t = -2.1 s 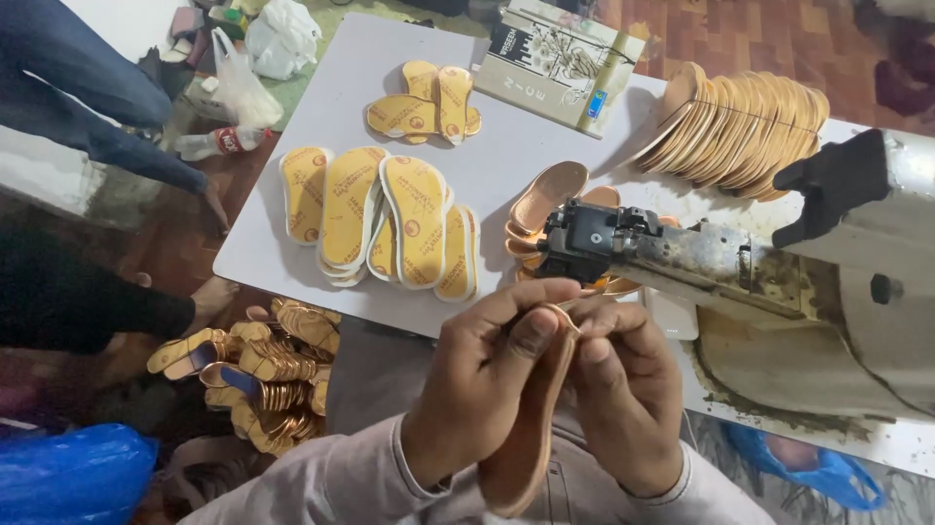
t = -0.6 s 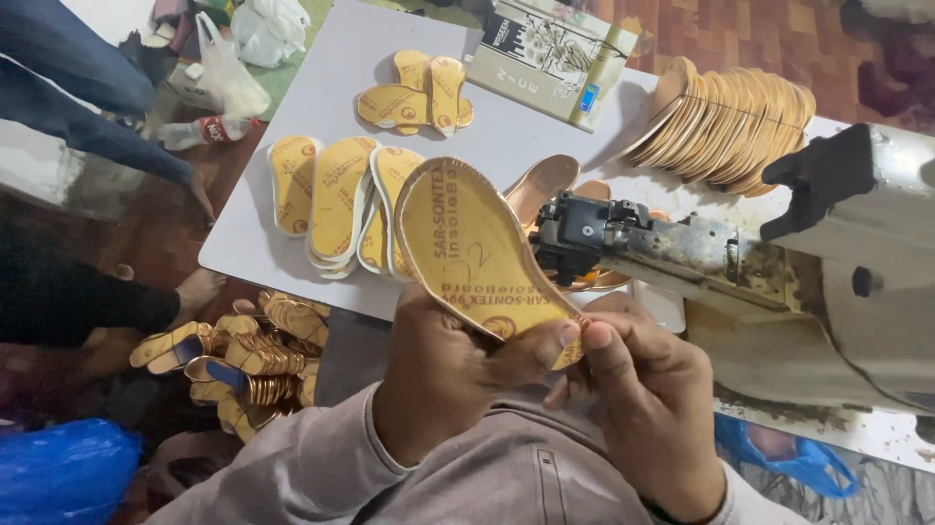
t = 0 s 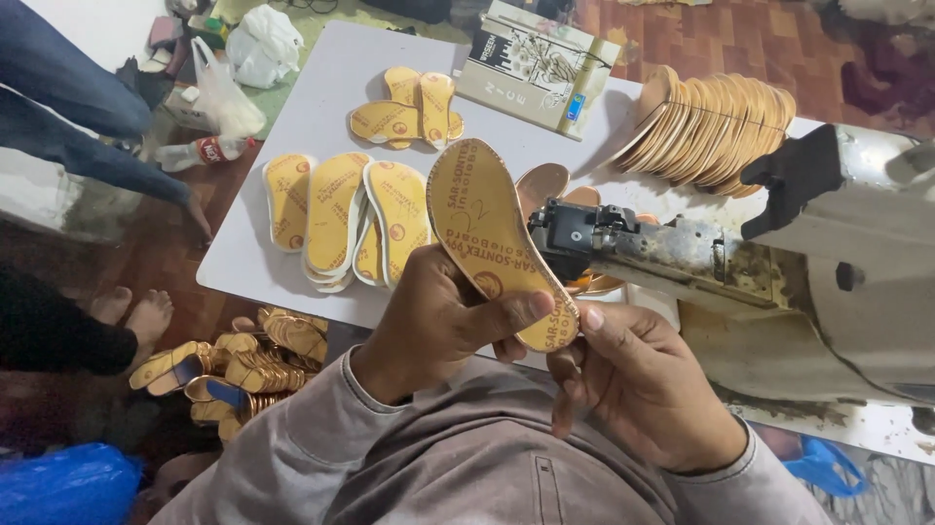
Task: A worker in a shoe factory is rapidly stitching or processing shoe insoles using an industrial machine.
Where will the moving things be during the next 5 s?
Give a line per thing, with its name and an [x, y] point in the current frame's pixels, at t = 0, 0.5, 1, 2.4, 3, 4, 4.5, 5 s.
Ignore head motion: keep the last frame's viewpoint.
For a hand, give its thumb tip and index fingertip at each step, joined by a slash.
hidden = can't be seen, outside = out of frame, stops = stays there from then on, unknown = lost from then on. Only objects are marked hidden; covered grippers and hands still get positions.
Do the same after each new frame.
copper-faced insole with yellow backing: [497, 245] [525, 238] [555, 182] [527, 335] [491, 354] [537, 190] stops
copper-faced insole with yellow backing: [397, 216] [397, 216] [397, 216] [397, 216] [397, 216] [394, 223] [460, 307] [470, 306]
left hand: [544, 303]/[545, 299] [558, 292]/[548, 285] [576, 206]/[561, 192] [476, 274]/[486, 258] [481, 293]/[478, 311] [373, 258]/[382, 224] [463, 332]/[468, 299] [472, 306]/[474, 312]
right hand: [588, 316]/[544, 346] [584, 308]/[572, 319] unknown

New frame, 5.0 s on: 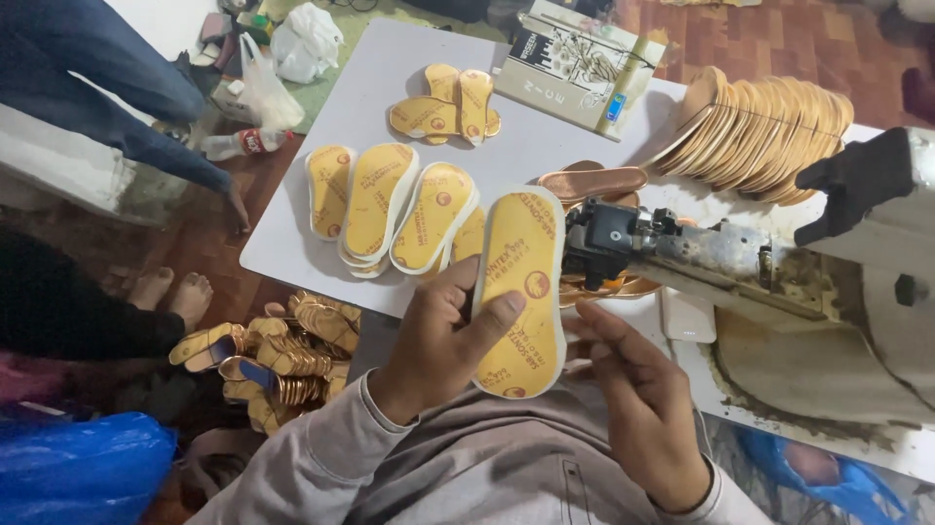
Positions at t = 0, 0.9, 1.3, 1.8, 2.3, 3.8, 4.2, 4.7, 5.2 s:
copper-faced insole with yellow backing: [519, 292] [542, 306] [582, 324] [589, 290] [617, 240] [586, 192] [564, 202] [590, 217] [587, 230]
left hand: [518, 293]/[518, 300] [534, 325]/[541, 296] [572, 343]/[575, 316] [565, 330]/[565, 271] [608, 225]/[572, 230] [584, 178]/[556, 202] [568, 192]/[542, 220] [619, 196]/[605, 170] [624, 200]/[620, 208]
right hand: [598, 342]/[582, 304] [593, 320]/[565, 317] [594, 365]/[560, 342] [612, 317]/[595, 315] [882, 235]/outside [850, 213]/[843, 238] [841, 208]/[820, 203] unknown

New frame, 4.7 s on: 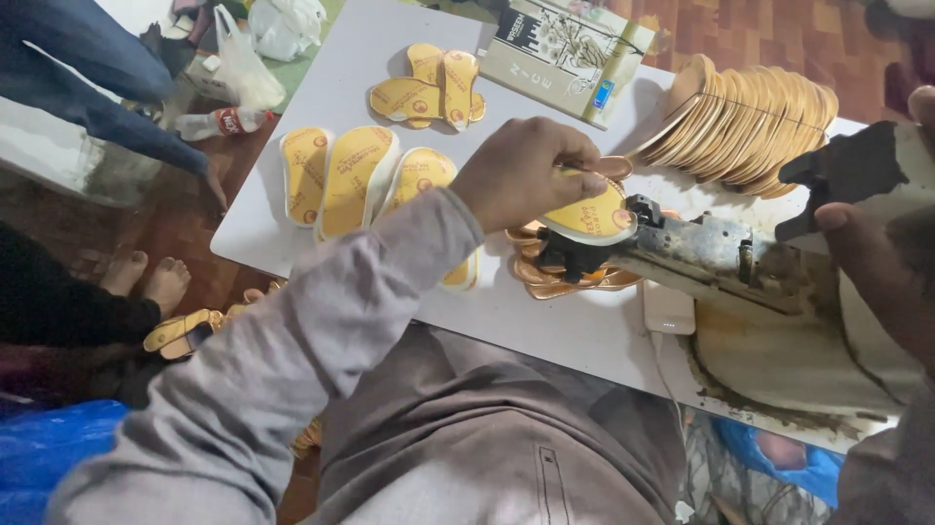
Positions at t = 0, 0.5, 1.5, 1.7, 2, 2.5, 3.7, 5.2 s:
copper-faced insole with yellow backing: [573, 209] [569, 222] [600, 217] [598, 179] [562, 171] [547, 194] [607, 260] [468, 303]
left hand: [602, 186]/[588, 159] [607, 191]/[603, 199] [608, 213]/[589, 185] [605, 173]/[587, 170] [581, 175]/[547, 184] [570, 199]/[442, 161] [624, 245]/[570, 225] [467, 262]/[472, 233]

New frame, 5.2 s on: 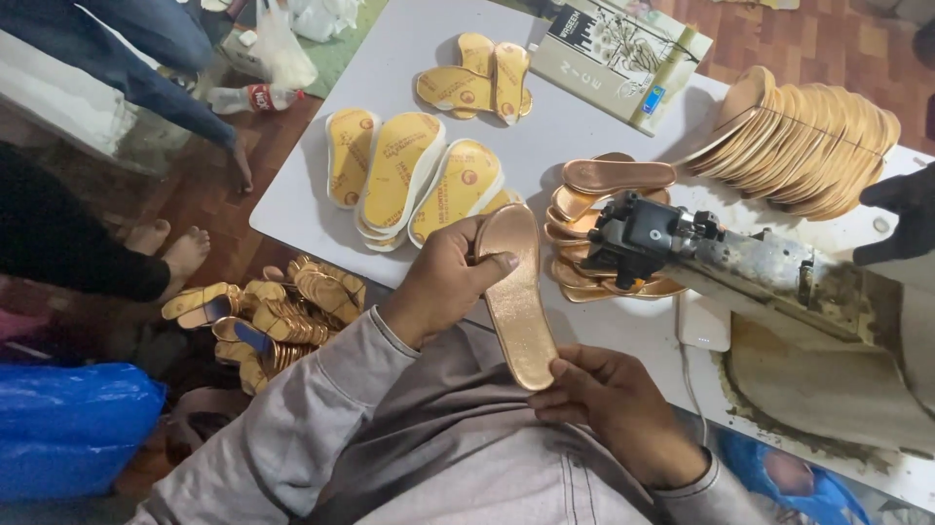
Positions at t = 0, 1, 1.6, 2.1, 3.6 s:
copper-faced insole with yellow backing: [514, 296] [754, 165] stops
copper-faced insole with yellow backing: [454, 190] [473, 182] [491, 350] [572, 300] [647, 242]
left hand: [514, 255]/[520, 226] [478, 236]/[456, 152] [498, 248]/[498, 230] [577, 314]/[574, 284] [651, 231]/[629, 207]
right hand: [554, 359]/[533, 359] [556, 360]/[563, 365] [550, 371]/[539, 364] [629, 318]/[573, 308] outside

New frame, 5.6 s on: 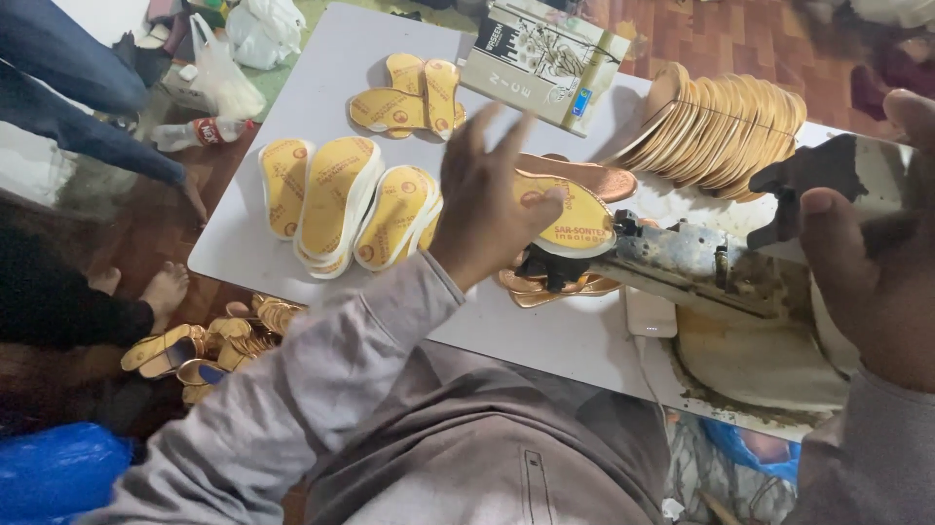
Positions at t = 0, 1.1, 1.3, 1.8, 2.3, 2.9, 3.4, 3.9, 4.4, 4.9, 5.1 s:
copper-faced insole with yellow backing: [552, 213] [580, 250] [578, 227] [545, 178] [537, 202] [572, 226] [586, 261] [550, 184] [565, 295] [549, 324] [541, 325]
left hand: [558, 195]/[513, 135] [580, 233]/[560, 208] [578, 198]/[567, 198] [547, 172]/[528, 183] [535, 200]/[445, 141] [595, 218]/[568, 203] [592, 257]/[552, 206] [540, 175]/[543, 168] [541, 312]/[545, 282] [561, 334]/[574, 254] [563, 330]/[565, 270]
right hand: [815, 189]/[890, 103] [818, 184]/[881, 108] [813, 185]/[880, 112] [818, 185]/[887, 111] [814, 185]/[881, 115] [814, 185]/[880, 117] [816, 185]/[875, 111] [830, 226]/outside [683, 276]/[640, 247] [619, 318]/[584, 321] [604, 310]/[592, 326]

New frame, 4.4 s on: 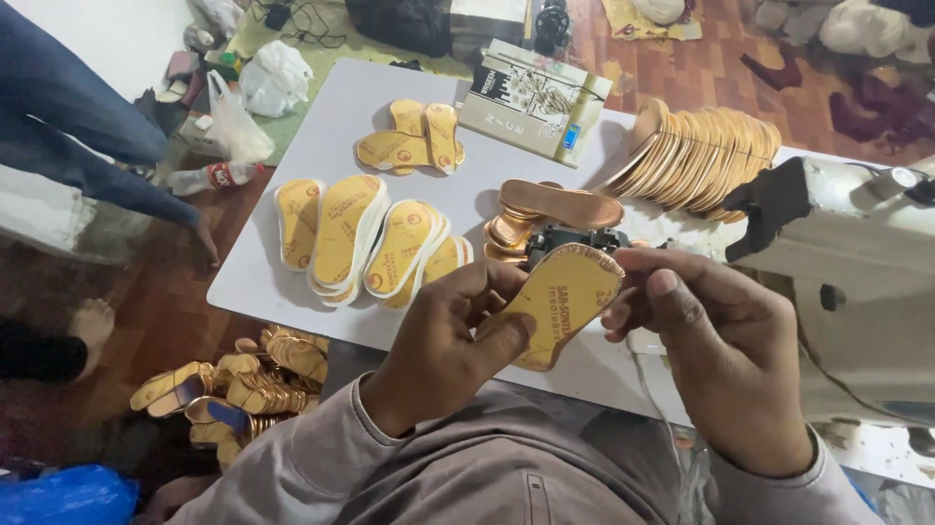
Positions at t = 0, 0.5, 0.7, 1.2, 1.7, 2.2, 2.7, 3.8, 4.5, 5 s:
copper-faced insole with yellow backing: [555, 305] [543, 333] [537, 336] [535, 346] [608, 302] [753, 436] [900, 512] [919, 515] outside [926, 504]
left hand: [535, 322]/[538, 295] [553, 339]/[562, 268] [556, 337]/[556, 284] [551, 346]/[556, 284] [569, 338]/[550, 254] [762, 456]/[774, 412] outside/[886, 503] outside/[916, 488] outside outside/[914, 466]
right hand: [657, 282]/[620, 260] [607, 325]/[576, 330] [595, 320]/[585, 337] [599, 341]/[557, 340] [565, 394]/[570, 350] [784, 482]/[753, 463] outside outside outside outside

